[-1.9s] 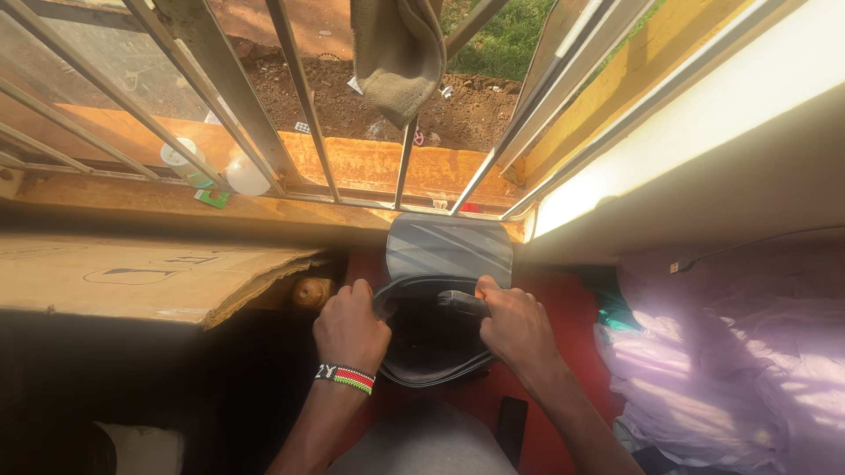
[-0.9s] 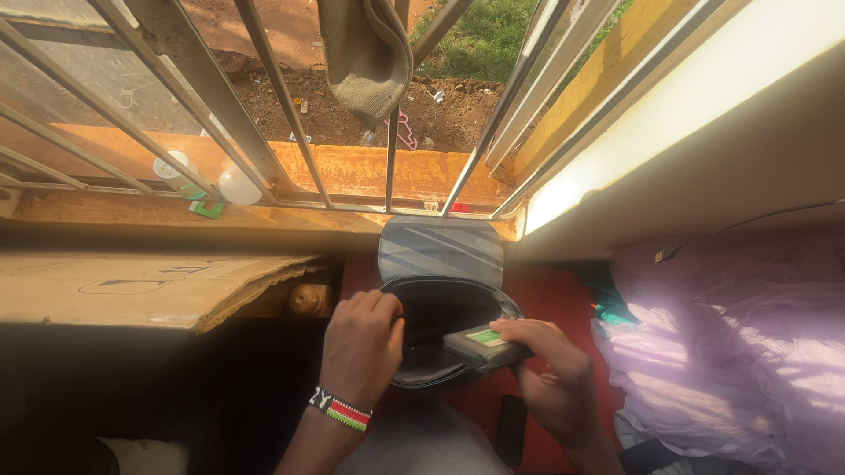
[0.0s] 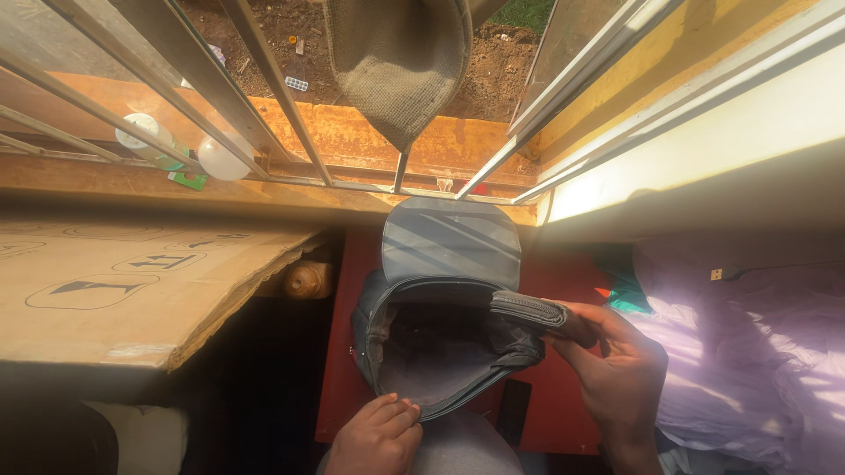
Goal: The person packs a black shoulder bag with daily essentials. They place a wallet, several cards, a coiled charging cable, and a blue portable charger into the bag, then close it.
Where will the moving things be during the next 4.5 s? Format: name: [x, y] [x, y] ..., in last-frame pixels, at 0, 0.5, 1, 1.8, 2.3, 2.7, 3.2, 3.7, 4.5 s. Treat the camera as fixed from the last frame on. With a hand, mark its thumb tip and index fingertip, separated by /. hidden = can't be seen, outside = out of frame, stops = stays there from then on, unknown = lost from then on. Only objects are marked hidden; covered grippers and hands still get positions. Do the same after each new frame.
black shoulder bag: [441, 332] [434, 324] [437, 314] [454, 318] [440, 299] [441, 291] [435, 292] [435, 305] [432, 321]
black wallet: [535, 317] [551, 304] [497, 330] [481, 408] [545, 330] [553, 332] [487, 316] [503, 315] [457, 365]
left hand: [418, 422]/[415, 427] [430, 413]/[435, 408] [434, 340]/[437, 326] [431, 301]/[432, 297] [453, 338]/[485, 306] [455, 334]/[471, 313] [448, 355]/[455, 346] [449, 385]/[439, 394] [371, 346]/[348, 351]
right hand: [549, 336]/[560, 306] [567, 330]/[587, 298] [514, 361]/[523, 332] [516, 413]/[496, 396] [566, 347]/[563, 316] [566, 350]/[592, 301] [502, 329]/[487, 290] [518, 315]/[528, 269] [483, 373]/[470, 348]

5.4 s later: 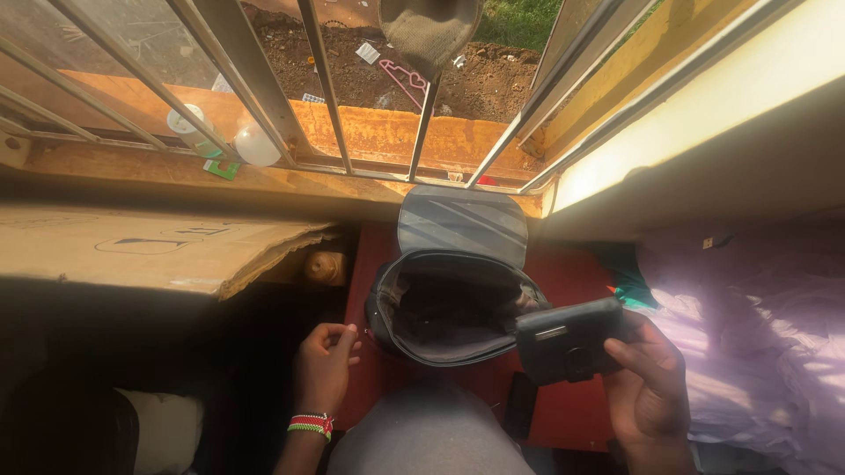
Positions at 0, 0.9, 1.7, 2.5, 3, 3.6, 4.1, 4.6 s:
black shoulder bag: [452, 301] [452, 301] [447, 301] [439, 296] [442, 294] [444, 297] [437, 296] [439, 283]
black wallet: [570, 342] [409, 396] [498, 376] [530, 380] [482, 371] hidden hidden hidden
left hand: [353, 323]/[353, 329] [373, 357]/[376, 364] [373, 367]/[372, 393] [456, 404]/[464, 388] [441, 399]/[458, 372] [445, 384]/[455, 378] [449, 367]/[447, 369] [457, 368]/[466, 342]
right hand: [615, 346]/[608, 308] [425, 411]/[430, 390] [512, 386]/[513, 365] [540, 391]/[536, 368] [493, 372]/[483, 366] [495, 388]/[481, 371] [517, 352]/[510, 336] [503, 345]/[492, 338]

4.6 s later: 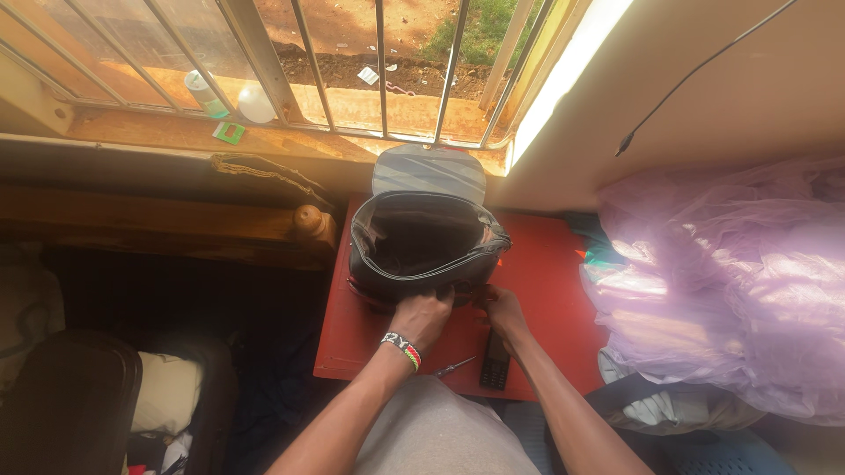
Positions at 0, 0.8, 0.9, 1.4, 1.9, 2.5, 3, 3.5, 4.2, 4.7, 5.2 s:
left hand: [434, 310]/[443, 289] [445, 306]/[451, 303] [445, 305]/[453, 303] [427, 302]/[433, 301] [430, 306]/[440, 301] [426, 315]/[430, 291] [431, 300]/[432, 295] [422, 311]/[423, 300] [443, 301]/[445, 287] [463, 277]/[463, 279] [332, 282]/[332, 295]
right hand: [479, 299]/[470, 294] [481, 303]/[473, 302] [480, 303]/[473, 304] [470, 295]/[466, 296] [463, 299]/[456, 298] [464, 293]/[457, 292] [449, 298]/[442, 293] [435, 306]/[431, 307] [420, 323]/[426, 310] [413, 324]/[414, 315] [411, 331]/[403, 325]

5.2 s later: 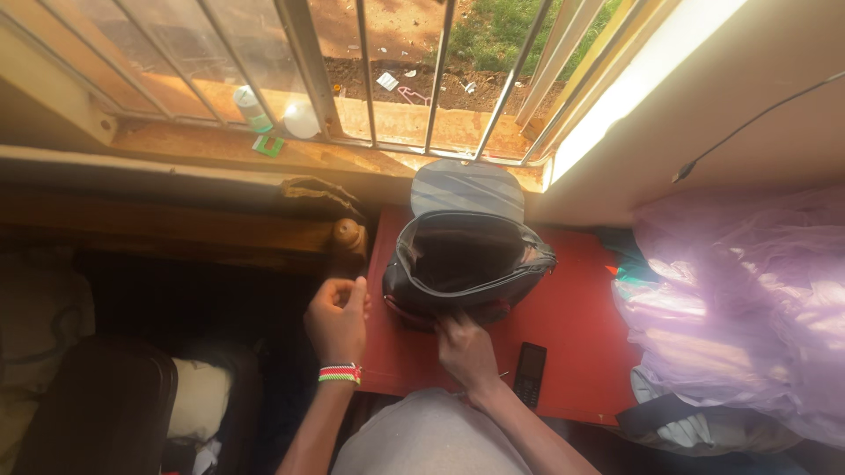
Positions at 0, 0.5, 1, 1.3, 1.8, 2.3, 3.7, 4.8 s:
gold card with skyline print: hidden hidden hidden hidden [455, 349] [483, 366] [498, 364] [499, 367]
stack of white cards: hidden hidden hidden hidden [455, 341] [473, 360] [472, 359] [478, 349]
left hand: [374, 279]/[372, 291] [403, 324]/[401, 336] [400, 324]/[404, 327] [398, 322]/[405, 323] [429, 345]/[437, 343] [460, 363]/[462, 361] [462, 362]/[462, 359] [484, 379]/[474, 362]
right hand: [445, 331]/[437, 324] [426, 324]/[413, 316] [399, 310]/[396, 296] [406, 306]/[403, 306] [471, 343]/[469, 334] [508, 362]/[507, 336] [513, 379]/[516, 356] [506, 375]/[504, 370]

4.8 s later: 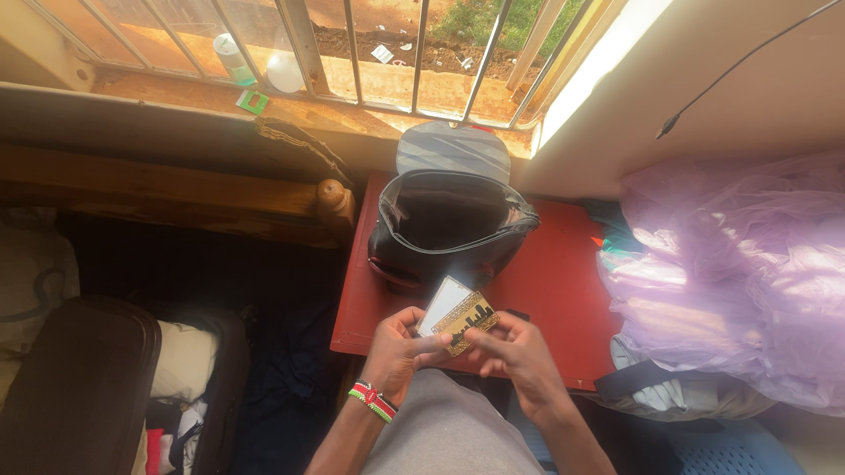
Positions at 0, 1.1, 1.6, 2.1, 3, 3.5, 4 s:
gold card with skyline print: [466, 325] [472, 330] [472, 329] [492, 322] [483, 327] [480, 328] [477, 333]
stack of white cards: [445, 307] [456, 308] [455, 306] [446, 317] [448, 324] stops
left hand: [450, 335]/[442, 321] [453, 330]/[445, 322] [449, 325]/[443, 319] [437, 322]/[436, 317] [446, 332]/[443, 324] [445, 332]/[444, 326] [450, 337]/[447, 336]
right hand: [473, 332]/[472, 329] [498, 327]/[501, 323] [498, 330]/[498, 319] [520, 324]/[521, 319] [509, 327]/[510, 325] [515, 316]/[507, 323] [503, 328]/[503, 326]

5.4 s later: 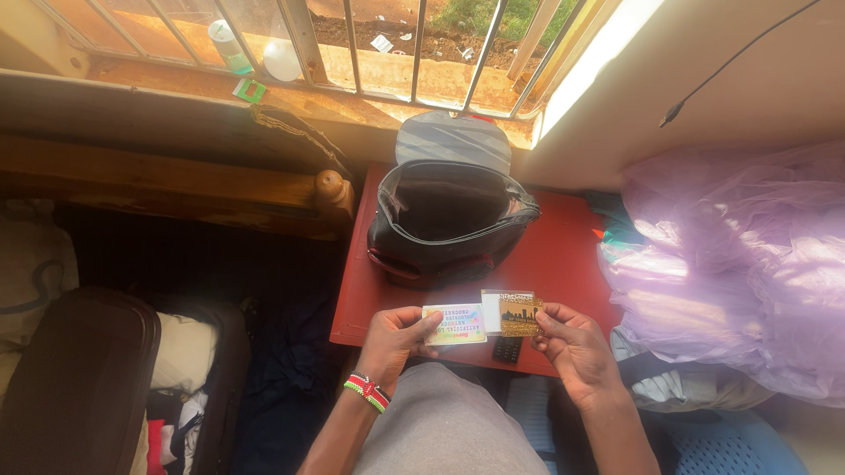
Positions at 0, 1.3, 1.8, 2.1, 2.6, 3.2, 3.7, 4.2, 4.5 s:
gold card with skyline print: [520, 315] [466, 335] [450, 316] [448, 316] [466, 322] [484, 310] [474, 320] [473, 303] [511, 227]
stack of white cards: [454, 323] [443, 326] [436, 308] [433, 309] [435, 320] [443, 323] [428, 307] [426, 283] [447, 211]
left hand: [440, 314]/[445, 320] [440, 316]/[447, 322] [456, 348]/[449, 286] [446, 331]/[457, 294] [456, 330]/[456, 328] [451, 327]/[449, 324] [433, 311]/[451, 291] [461, 298]/[457, 284] [450, 233]/[448, 235]
right hand: [542, 312]/[535, 311] [485, 333]/[483, 324] [474, 323]/[466, 326] [468, 330]/[466, 344] [474, 329]/[478, 323] [496, 313]/[487, 314] [489, 318]/[483, 307] [498, 309]/[492, 298] [535, 238]/[534, 224]

